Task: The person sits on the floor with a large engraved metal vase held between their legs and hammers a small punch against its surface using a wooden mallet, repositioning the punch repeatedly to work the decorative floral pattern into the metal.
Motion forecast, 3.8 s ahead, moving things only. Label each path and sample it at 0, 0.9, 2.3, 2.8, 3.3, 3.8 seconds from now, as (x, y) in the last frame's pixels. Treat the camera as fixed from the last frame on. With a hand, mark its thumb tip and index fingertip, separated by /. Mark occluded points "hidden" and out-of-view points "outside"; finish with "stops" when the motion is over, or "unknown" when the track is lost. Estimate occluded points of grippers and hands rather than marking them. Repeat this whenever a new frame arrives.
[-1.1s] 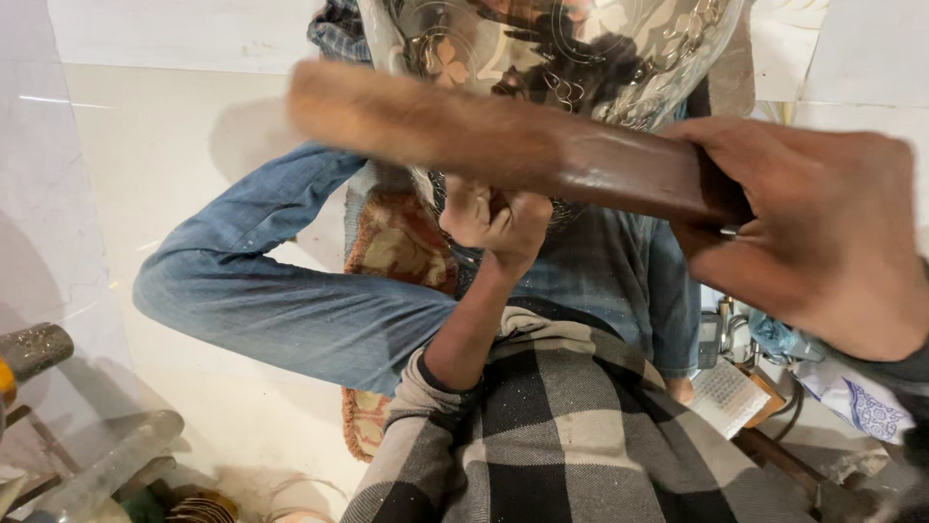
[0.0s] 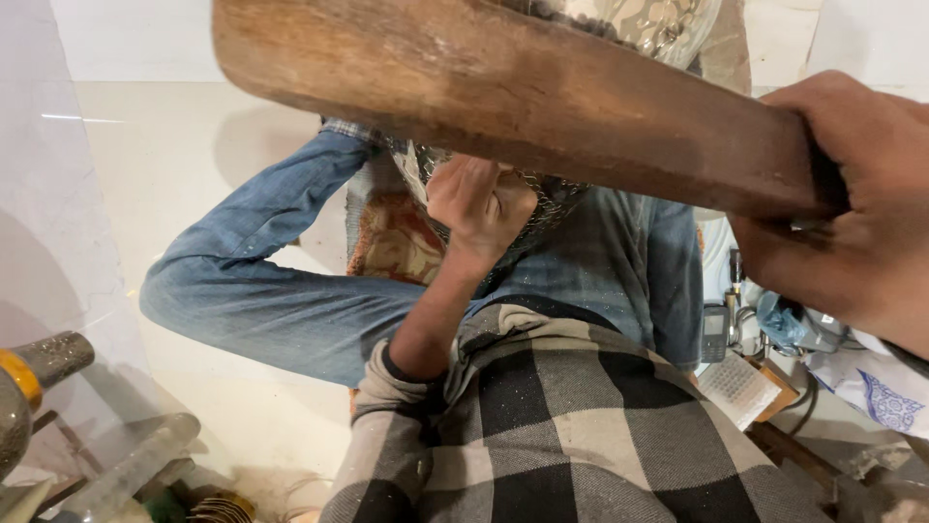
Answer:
wooden mallet: (537, 99) (687, 92) (511, 173) (592, 69) (661, 195) (742, 309)
small metal punch: hidden hidden hidden (434, 123) (609, 159) (611, 199)
left hand: (489, 164)/(499, 127) (512, 144)/(573, 99) (554, 173)/(513, 133) (466, 141)/(444, 116) (536, 147)/(615, 125) (557, 146)/(616, 167)
right hand: (747, 227)/(749, 135) (677, 222)/(699, 202) (672, 157)/(680, 136) (630, 183)/(655, 145) (583, 277)/(602, 266) (616, 257)/(648, 254)

